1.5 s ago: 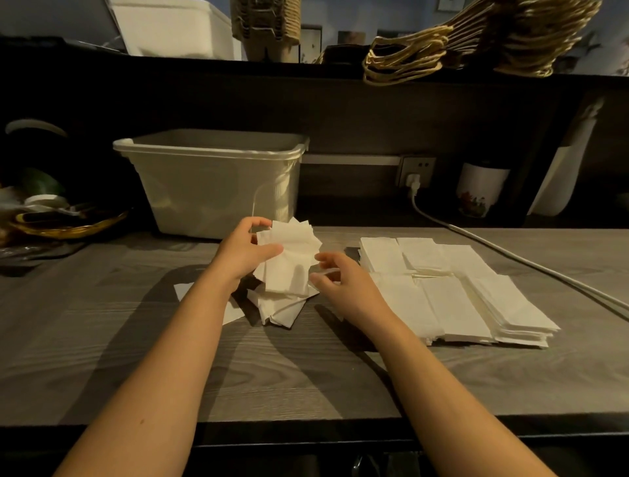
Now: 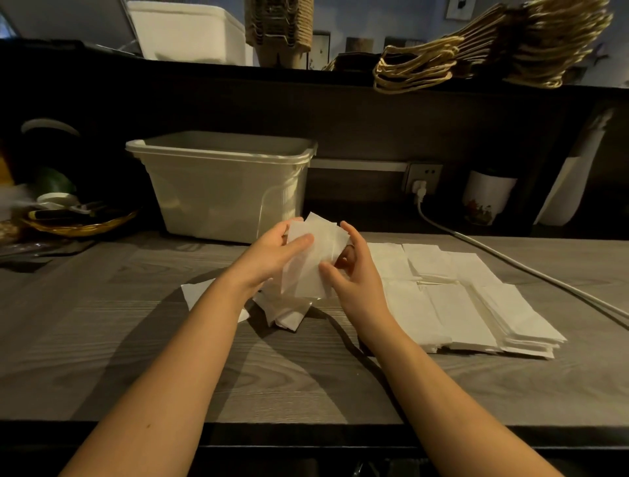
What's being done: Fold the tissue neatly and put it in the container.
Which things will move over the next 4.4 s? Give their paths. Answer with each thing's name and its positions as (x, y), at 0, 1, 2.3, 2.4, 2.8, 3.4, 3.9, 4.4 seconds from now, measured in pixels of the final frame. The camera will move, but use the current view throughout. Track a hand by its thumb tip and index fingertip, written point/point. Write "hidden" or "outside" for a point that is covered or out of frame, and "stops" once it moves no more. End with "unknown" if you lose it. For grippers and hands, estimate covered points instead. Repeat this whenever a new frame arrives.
stack of white folded tissues: (311, 258) (338, 260) (344, 265) (342, 265) (343, 267) (338, 264) stops
small bunch of white tissues: hidden hidden (300, 274) (301, 273) (297, 268) (309, 249) hidden hidden
left hand: (310, 230)/(306, 219) (331, 242)/(338, 238) (295, 268)/(291, 250) (297, 269)/(292, 250) (298, 255)/(289, 241) (319, 230)/(315, 222) (313, 224)/(320, 219) (330, 236)/(332, 231)
right hand: (320, 261)/(340, 218) (343, 248)/(331, 239) (346, 253)/(346, 248) (344, 254)/(345, 249) (343, 253)/(348, 250) (338, 251)/(340, 247) (330, 256)/(329, 247) (329, 253)/(350, 231)

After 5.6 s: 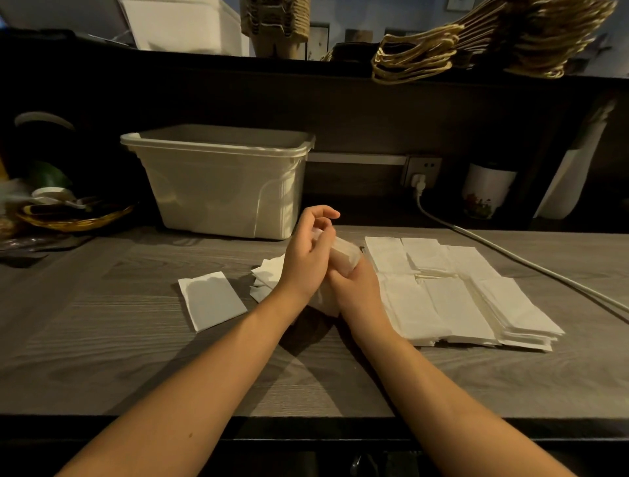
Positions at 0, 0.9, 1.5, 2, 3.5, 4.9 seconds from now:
stack of white folded tissues: (334, 268) (350, 263) (348, 264) (343, 253) (334, 260) (346, 243)
small bunch of white tissues: hidden (293, 273) (295, 266) (301, 240) hidden hidden
left hand: (333, 224)/(340, 212) (285, 233)/(278, 236) (287, 260)/(282, 248) (292, 212)/(288, 216) (341, 241)/(333, 218) (299, 225)/(298, 222)
right hand: (322, 258)/(319, 243) (355, 246)/(357, 240) (353, 248)/(355, 242) (340, 240)/(340, 230) (324, 258)/(338, 237) (344, 242)/(347, 236)

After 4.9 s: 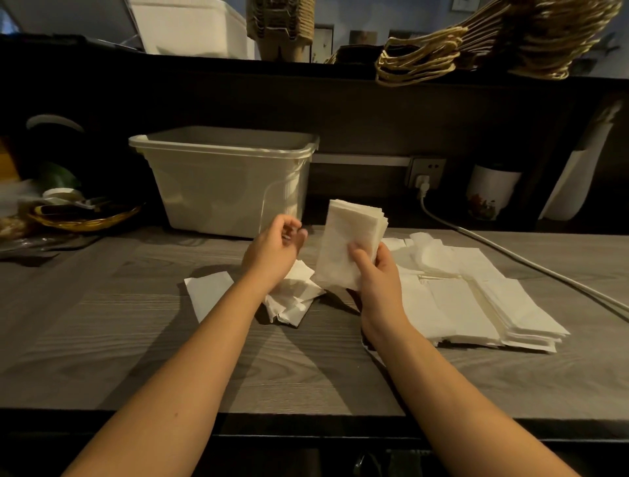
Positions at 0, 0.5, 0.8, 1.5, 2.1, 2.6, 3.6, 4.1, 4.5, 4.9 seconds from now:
stack of white folded tissues: (350, 243) (361, 242) (362, 243) (353, 245) (340, 247) (335, 250) (341, 250) (357, 245) (355, 247) (366, 243)
white folded tissue: (297, 277) (298, 273) (302, 268) (303, 241) hidden hidden hidden hidden hidden hidden
white folded tissue: hidden hidden hidden (291, 301) (291, 301) (291, 301) (291, 301) (291, 301) (289, 303) (289, 246)
left hand: (304, 225)/(303, 222) (304, 274)/(283, 254) (309, 275)/(300, 247) (297, 225)/(295, 224) (325, 237)/(321, 241) (317, 226)/(315, 212) (321, 230)/(335, 224) (303, 285)/(289, 274) (300, 283)/(296, 266) (285, 218)/(281, 218)
right hand: (348, 242)/(351, 236) (364, 241)/(372, 232) (365, 241)/(372, 232) (356, 244)/(356, 236) (342, 245)/(338, 237) (335, 249)/(332, 237) (341, 247)/(348, 234) (361, 246)/(365, 232) (357, 246)/(364, 236) (366, 242)/(371, 234)

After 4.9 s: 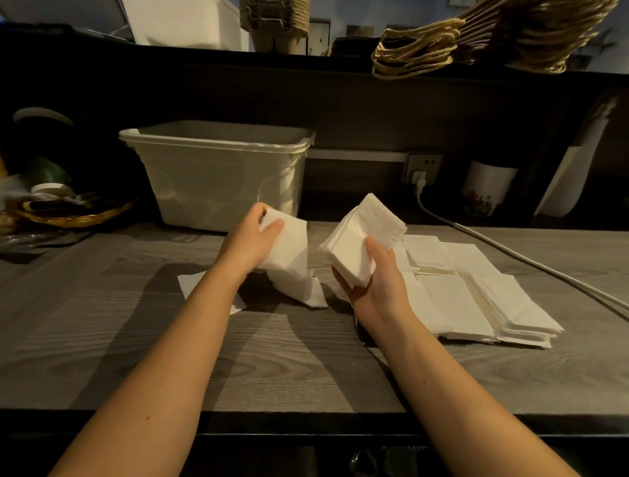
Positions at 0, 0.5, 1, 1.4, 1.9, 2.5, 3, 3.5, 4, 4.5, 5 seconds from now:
stack of white folded tissues: (362, 239) (355, 241) (359, 241) (357, 239) (335, 251) (336, 244) (346, 244) (339, 242) (342, 240) (352, 236) (358, 239)
white folded tissue: (283, 242) (296, 239) (288, 220) (314, 240) hidden hidden hidden hidden hidden hidden hidden
left hand: (280, 214)/(276, 214) (297, 224)/(304, 218) (308, 237)/(298, 213) (327, 278)/(324, 236) (329, 287)/(332, 202) (317, 215)/(321, 218) (315, 219)/(326, 228) (298, 209)/(310, 215) (298, 210)/(313, 223) (327, 250)/(334, 252) (320, 214)/(332, 240)
right hand: (362, 238)/(367, 230) (358, 238)/(358, 240) (363, 238)/(366, 239) (358, 233)/(359, 231) (339, 245)/(339, 237) (338, 242)/(341, 230) (356, 236)/(355, 227) (357, 236)/(356, 228) (358, 234)/(356, 227) (369, 230)/(370, 223) (373, 231)/(376, 224)

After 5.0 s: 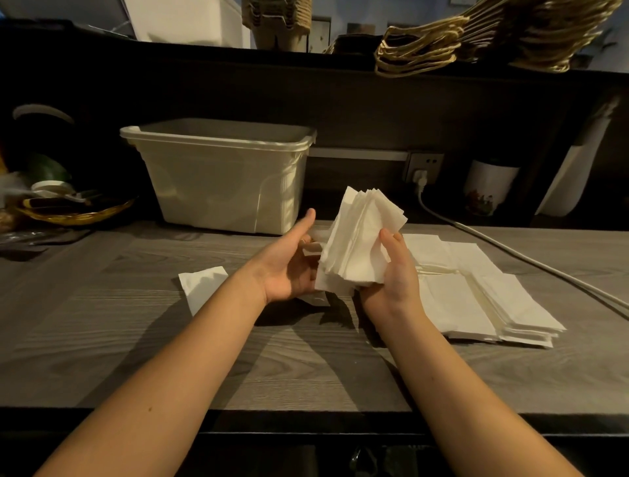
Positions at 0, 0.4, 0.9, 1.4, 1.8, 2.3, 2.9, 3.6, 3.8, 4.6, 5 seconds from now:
stack of white folded tissues: (360, 238) (365, 237) (354, 240) (333, 257) (339, 255) (326, 230) (321, 261) (319, 271) (319, 270) (325, 249) (341, 233)
white folded tissue: hidden (322, 275) (302, 248) hidden hidden hidden hidden hidden hidden hidden hidden
left hand: (322, 213)/(334, 239) (333, 237)/(338, 232) (314, 239)/(297, 209) (313, 239)/(321, 233) (315, 205)/(339, 223) (321, 213)/(323, 207) (304, 214)/(314, 223) (302, 226)/(303, 224) (300, 223)/(304, 227) (300, 206)/(296, 207) (325, 218)/(338, 224)
right hand: (375, 230)/(378, 223) (380, 230)/(375, 223) (367, 229)/(366, 222) (346, 234)/(352, 223) (353, 237)/(358, 227) (332, 240)/(330, 230) (320, 259)/(334, 236) (319, 264)/(330, 248) (318, 269)/(326, 253) (330, 251)/(334, 234) (341, 240)/(339, 228)

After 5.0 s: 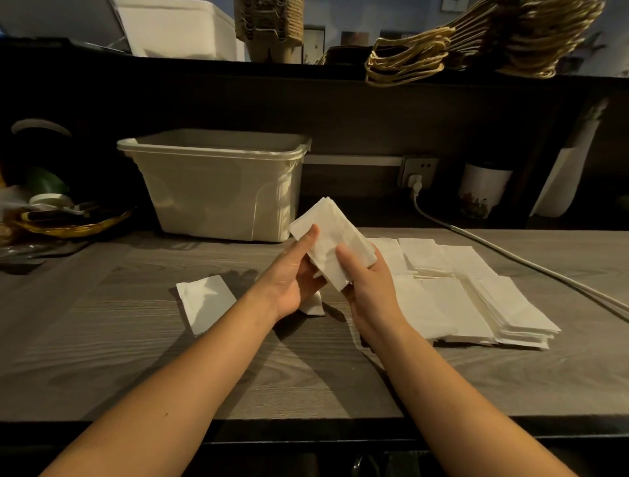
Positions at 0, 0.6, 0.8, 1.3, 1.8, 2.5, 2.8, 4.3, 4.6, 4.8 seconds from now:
stack of white folded tissues: (332, 241) (316, 240) (333, 252) (459, 265) (453, 294) (459, 300) stops
flat white folded tissue: (205, 302) (205, 302) (205, 302) (205, 302) (205, 302) (205, 302) (205, 302) (254, 308) (307, 307) (312, 297)
creased white tissue: (313, 304) (313, 304) (313, 304) (313, 304) (313, 304) (305, 297) (304, 280) (334, 277) (334, 285) hidden
left hand: (320, 225)/(333, 231) (306, 215)/(308, 207) (328, 225)/(334, 219) (417, 312)/(427, 281) (415, 327)/(425, 306) (298, 301)/(304, 276) (318, 267)/(318, 262) (279, 289)/(285, 270) (326, 277)/(334, 253) (325, 262)/(328, 245)
right hand: (336, 246)/(334, 235) (322, 247)/(331, 233) (333, 236)/(336, 230) (449, 253)/(458, 229) (447, 274)/(464, 249) (446, 270)/(438, 268) (328, 268)/(330, 244) (330, 268)/(326, 261) (311, 275)/(304, 277) (317, 263)/(305, 277)

